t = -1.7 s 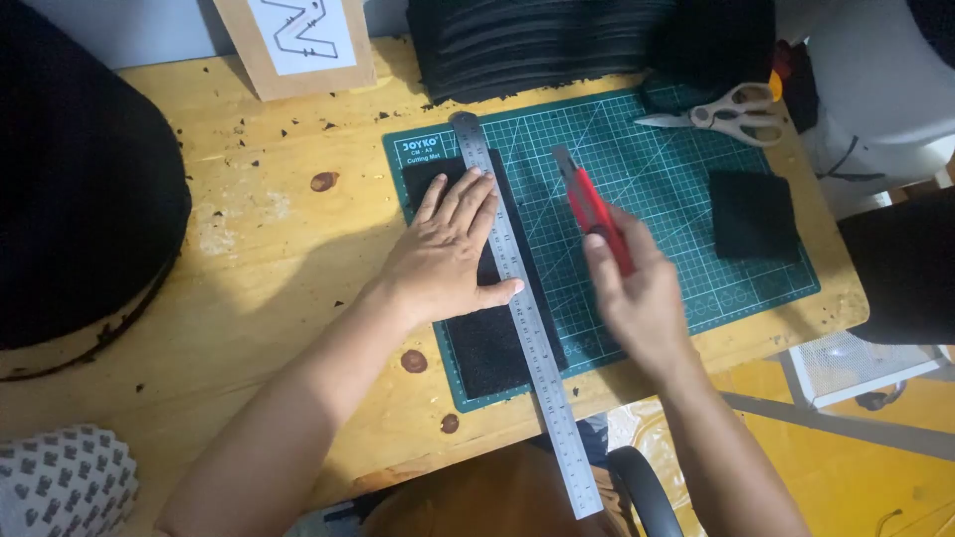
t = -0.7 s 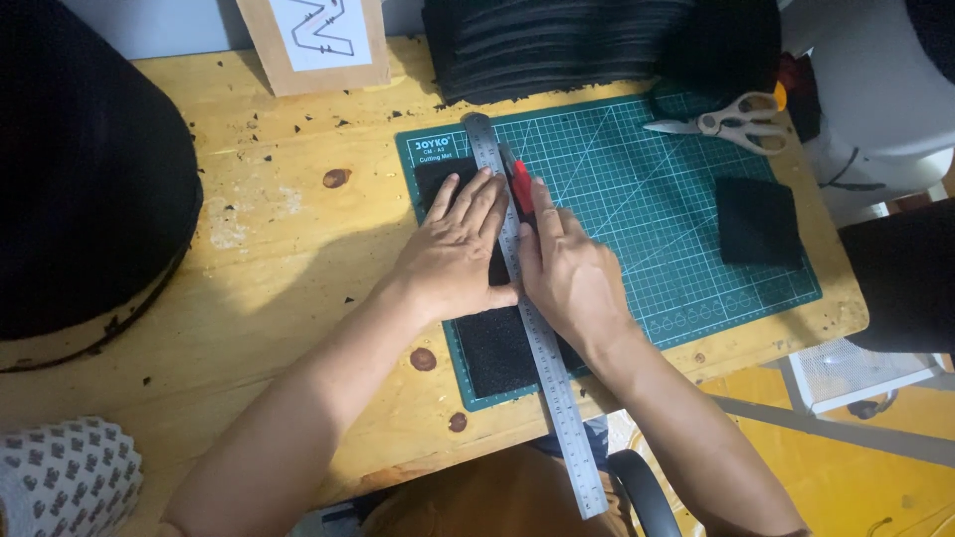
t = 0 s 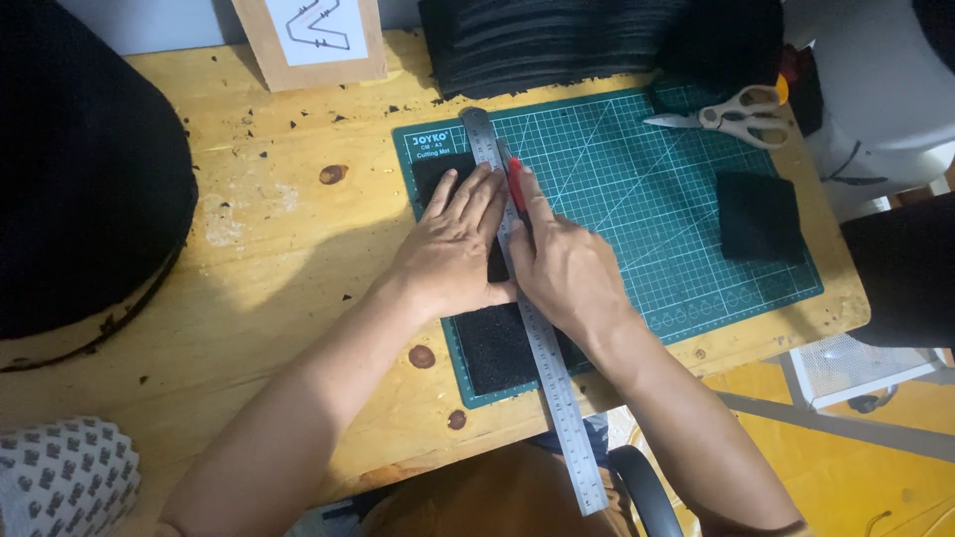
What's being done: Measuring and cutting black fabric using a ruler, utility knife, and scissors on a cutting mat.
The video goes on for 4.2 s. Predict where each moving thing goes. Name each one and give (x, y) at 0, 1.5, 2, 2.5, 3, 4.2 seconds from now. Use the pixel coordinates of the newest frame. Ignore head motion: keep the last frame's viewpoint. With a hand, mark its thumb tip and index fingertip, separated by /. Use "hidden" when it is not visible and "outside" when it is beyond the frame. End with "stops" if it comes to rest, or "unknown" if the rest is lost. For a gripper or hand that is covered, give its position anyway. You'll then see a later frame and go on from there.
red utility knife: (518, 185) (515, 176) (519, 184) (519, 190) (519, 199) (528, 228)
right hand: (518, 233)/(525, 173) (519, 240)/(520, 178) (525, 250)/(524, 185) (525, 255)/(526, 190) (526, 265)/(526, 199) (533, 290)/(533, 229)

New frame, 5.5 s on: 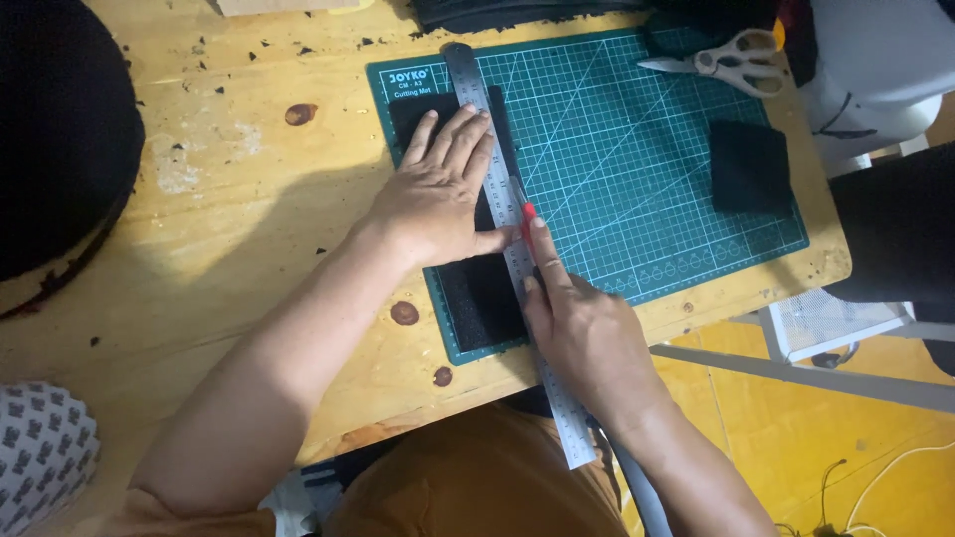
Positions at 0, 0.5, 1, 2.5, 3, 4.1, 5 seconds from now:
red utility knife: (528, 218) (533, 235) (540, 257) (557, 308) (544, 362) stops
left hand: (521, 241)/(486, 142) (516, 238)/(488, 141) (519, 232)/(491, 130) (518, 230)/(491, 129) (518, 230)/(489, 129) (509, 235)/(508, 197) (532, 310)/(508, 210)
right hand: (534, 292)/(533, 220) (536, 312)/(537, 238) (540, 328)/(548, 262) (557, 382)/(561, 313) (555, 412)/(556, 358) (548, 414)/(541, 357) (556, 415)/(552, 358)

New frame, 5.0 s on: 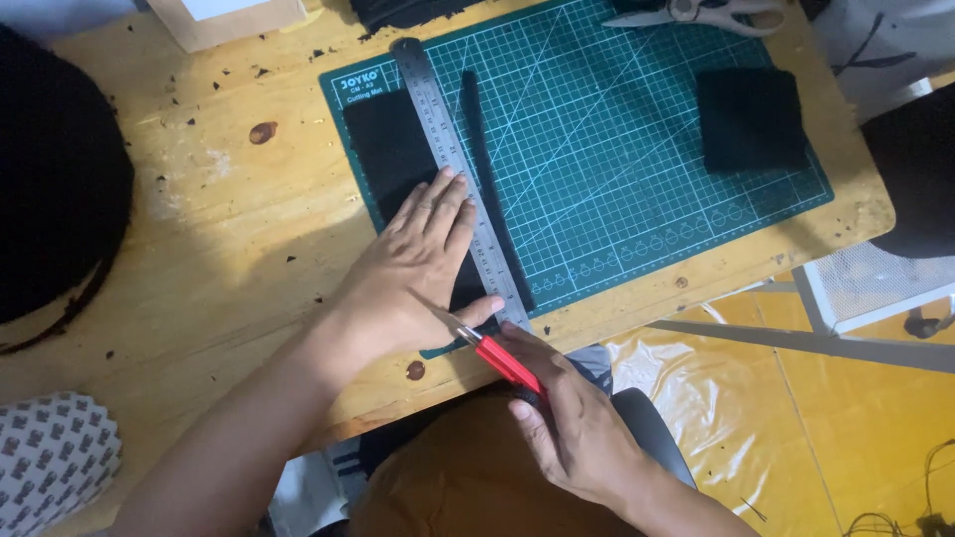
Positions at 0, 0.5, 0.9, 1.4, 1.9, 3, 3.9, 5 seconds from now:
red utility knife: (500, 359) (508, 358) (503, 360) (493, 364) (494, 364) (498, 364) (509, 246) (501, 251)
left hand: (503, 300)/(472, 200) (469, 312)/(470, 202) (468, 316)/(468, 202) (475, 306)/(469, 204) (474, 302)/(479, 206) (510, 313)/(476, 207) (511, 315)/(474, 194) (518, 319)/(476, 196)
right hand: (515, 407)/(512, 349) (516, 405)/(515, 352) (512, 409)/(513, 356) (503, 411)/(501, 352) (504, 407)/(500, 352) (506, 407)/(505, 351) (512, 307)/(519, 240) (502, 321)/(505, 254)

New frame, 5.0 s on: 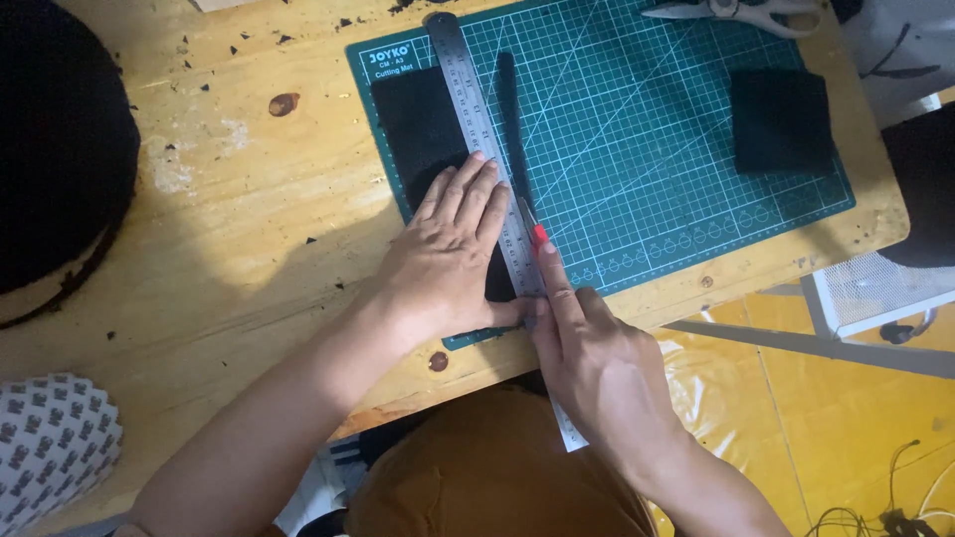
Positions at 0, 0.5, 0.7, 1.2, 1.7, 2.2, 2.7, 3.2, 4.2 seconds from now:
red utility knife: (540, 240) (543, 254) (546, 263) (552, 280) (558, 293) (561, 306) (566, 319) (572, 337) (597, 373)
thin black fabric strip: (519, 175) (519, 175) (519, 175) (519, 175) (519, 175) (519, 175) (519, 175) (519, 175) (554, 195)
right hand: (536, 312)/(546, 243) (540, 329)/(546, 262) (544, 339)/(552, 274) (549, 358)/(559, 293) (552, 366)/(565, 306) (557, 378)/(567, 319) (558, 388)/(569, 329) (563, 407)/(575, 348) (595, 447)/(607, 381)

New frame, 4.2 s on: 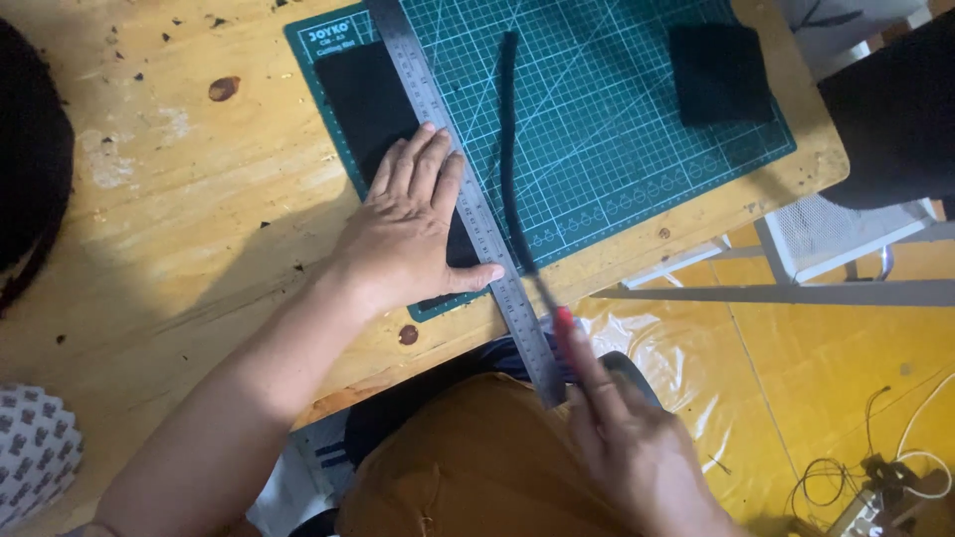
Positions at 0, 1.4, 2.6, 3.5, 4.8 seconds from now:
red utility knife: (564, 325) outside outside stops
steel ruler: (469, 201) (483, 216) (483, 216) (483, 217) (565, 72)
long black fabric rectangle: (392, 170) (412, 182) (413, 177) (416, 179) (410, 162)
thin black fabric strip: (507, 157) (495, 155) (565, 101) hidden hidden
left hand: (502, 271)/(459, 152) (359, 117)/(331, 78) (374, 122)/(321, 67) (385, 95)/(318, 44) (316, 71)/(292, 39)
right hand: (571, 402)/(574, 333) outside (587, 115)/(592, 107) (527, 376)/(537, 306) (435, 69)/outside

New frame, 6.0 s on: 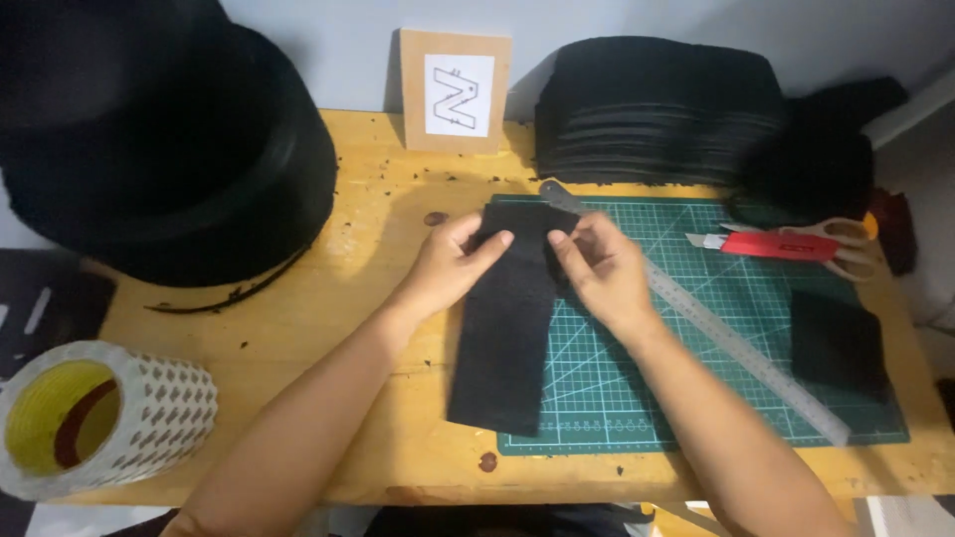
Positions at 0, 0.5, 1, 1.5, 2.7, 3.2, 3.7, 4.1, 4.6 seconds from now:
long black fabric rectangle: (507, 316) (500, 308) (505, 307) (503, 308) (504, 303) (497, 303) (494, 317) (492, 307) (491, 300)
beige-handled scissors: (821, 239) (821, 239) (821, 228) (823, 229) (802, 233) (851, 203) (588, 176) (554, 240) (571, 179)
left hand: (515, 235)/(512, 235) (489, 238)/(490, 227) (500, 228)/(479, 245) (499, 230)/(456, 245) (498, 227)/(498, 229) (495, 223)/(492, 204) (513, 237)/(510, 213) (495, 225)/(488, 205) (495, 218)/(483, 200)
right hand: (553, 238)/(563, 239) (731, 212)/(749, 214) (849, 222)/(857, 242) (858, 233)/(867, 223) (916, 215)/(902, 212) outside/(950, 218) (670, 188)/(650, 177) (563, 270)/(548, 237) (606, 214)/(577, 201)

